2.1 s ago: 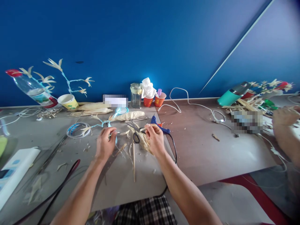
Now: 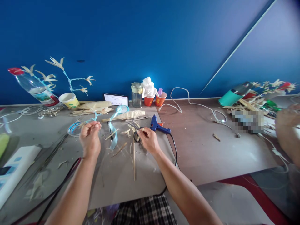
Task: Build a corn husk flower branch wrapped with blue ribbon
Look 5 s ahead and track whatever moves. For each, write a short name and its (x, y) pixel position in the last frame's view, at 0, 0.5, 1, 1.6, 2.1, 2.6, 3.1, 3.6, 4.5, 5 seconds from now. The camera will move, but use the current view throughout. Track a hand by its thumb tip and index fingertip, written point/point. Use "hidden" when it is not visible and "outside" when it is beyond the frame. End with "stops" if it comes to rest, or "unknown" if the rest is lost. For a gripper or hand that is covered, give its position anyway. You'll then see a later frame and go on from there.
corn husk flower branch wrapped in blue ribbon: (94, 119) (94, 121) (93, 120) (91, 121) (96, 121) (92, 126) (91, 128) (96, 125) stops
left hand: (99, 124)/(96, 123) (101, 126)/(97, 123) (99, 126)/(97, 123) (100, 125)/(97, 124) (103, 126)/(100, 125) (102, 125)/(104, 126) (104, 128)/(108, 129) (106, 129)/(111, 131) (109, 130)/(113, 133) (108, 130)/(113, 133)
right hand: (138, 131)/(139, 136) (137, 132)/(138, 138) (135, 136)/(139, 142) (134, 137)/(135, 142) (135, 136)/(134, 135) (136, 134)/(133, 133) (123, 129)/(119, 129) (119, 117)/(111, 117) (111, 115)/(114, 122) (109, 115)/(112, 122)

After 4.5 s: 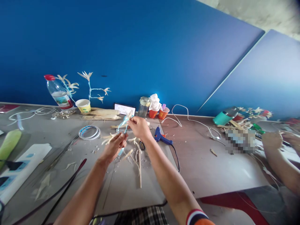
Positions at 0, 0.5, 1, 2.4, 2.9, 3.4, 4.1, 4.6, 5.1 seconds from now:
corn husk flower branch wrapped in blue ribbon: (123, 126) (122, 126) (122, 129) (122, 137) (124, 138) (124, 138) (123, 138) (124, 142) (127, 140)
left hand: (126, 133)/(127, 137) (124, 134)/(127, 137) (122, 132)/(125, 135) (124, 140)/(127, 134) (127, 140)/(129, 137) (130, 139)/(130, 138) (128, 138)/(129, 134) (126, 145)/(129, 139) (131, 141)/(133, 137)
right hand: (127, 121)/(129, 127) (126, 121)/(128, 127) (130, 130)/(126, 130) (131, 140)/(127, 134) (132, 139)/(127, 132) (133, 138)/(128, 131) (132, 137)/(128, 132) (132, 139)/(127, 133) (135, 138)/(131, 132)

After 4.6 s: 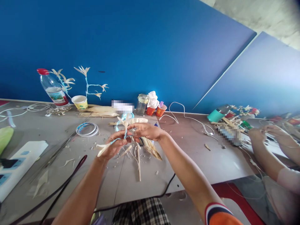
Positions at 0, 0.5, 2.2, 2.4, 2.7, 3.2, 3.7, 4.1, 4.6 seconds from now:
corn husk flower branch wrapped in blue ribbon: (124, 137) (126, 136) (127, 133) (128, 135) (129, 140) (130, 143) stops
left hand: (126, 140)/(129, 134) (130, 137)/(132, 133) (132, 135)/(132, 135) (135, 138)/(134, 135) (132, 136)/(132, 137) (132, 137)/(130, 140) (131, 141)/(129, 143) (133, 142)/(130, 142) (133, 140)/(129, 141)
right hand: (132, 135)/(127, 129) (134, 134)/(130, 128) (131, 130)/(131, 131) (133, 129)/(134, 130) (134, 134)/(135, 134) (133, 139)/(132, 139) (130, 139)/(132, 140) (136, 136)/(133, 136) (137, 134)/(137, 136)

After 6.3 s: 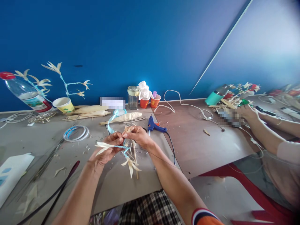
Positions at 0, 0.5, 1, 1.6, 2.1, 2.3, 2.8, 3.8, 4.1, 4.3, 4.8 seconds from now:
blue hot glue gun: (154, 126) (154, 126) (154, 126) (154, 126) (154, 126) (154, 126) (154, 126) (152, 125) (158, 118) (168, 111) (146, 132)
left hand: (124, 140)/(122, 140) (126, 143)/(124, 142) (128, 140)/(128, 140) (127, 140)/(127, 144) (126, 142)/(126, 146) (127, 141)/(127, 145) (122, 137)/(122, 141) stops
right hand: (123, 135)/(129, 138) (123, 136)/(126, 140) (125, 135)/(128, 138) (124, 135)/(129, 138) (123, 137)/(123, 141) (125, 133)/(125, 140) (136, 116)/(133, 119) (156, 130)/(155, 125) (162, 123)/(159, 118) (165, 117)/(163, 113) (147, 141)/(145, 139)

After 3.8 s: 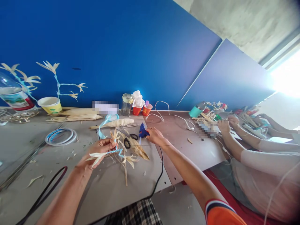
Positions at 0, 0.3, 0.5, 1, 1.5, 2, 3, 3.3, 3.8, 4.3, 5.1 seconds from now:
blue hot glue gun: (143, 132) (150, 125) (159, 120) (139, 138) (136, 146) (134, 147) (138, 142) (137, 144) (135, 148) (142, 139) (145, 131)
right hand: (147, 137)/(145, 132) (153, 130)/(150, 125) (156, 125)/(154, 121) (140, 146)/(137, 144) (139, 155)/(138, 152) (137, 157)/(138, 153) (140, 152)/(136, 147) (139, 153)/(137, 150) (137, 158)/(137, 153) (145, 148)/(141, 149) (144, 135)/(148, 132)

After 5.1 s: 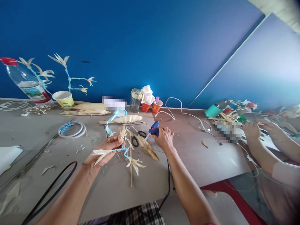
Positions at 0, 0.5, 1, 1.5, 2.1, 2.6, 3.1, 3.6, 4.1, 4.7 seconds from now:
corn husk flower branch wrapped in blue ribbon: (124, 149) (124, 149) (126, 153) (128, 155) (131, 153) (130, 154) (130, 154) (131, 157) (131, 151) (129, 150)
left hand: (123, 140)/(121, 144) (123, 140)/(121, 144) (127, 143)/(124, 148) (128, 145)/(128, 152) (125, 142)/(132, 149) (129, 150)/(132, 151) (130, 151)/(135, 147) (130, 151)/(136, 138) (129, 144)/(134, 136) (128, 143)/(126, 148)
right hand: (152, 134)/(157, 131) (155, 131)/(155, 128) (135, 159)/(133, 154) (137, 155)/(135, 154) (141, 153)/(138, 153) (141, 153)/(137, 153) (142, 153)/(139, 153) (141, 154)/(138, 155) (142, 151)/(139, 151) (138, 151)/(137, 151)

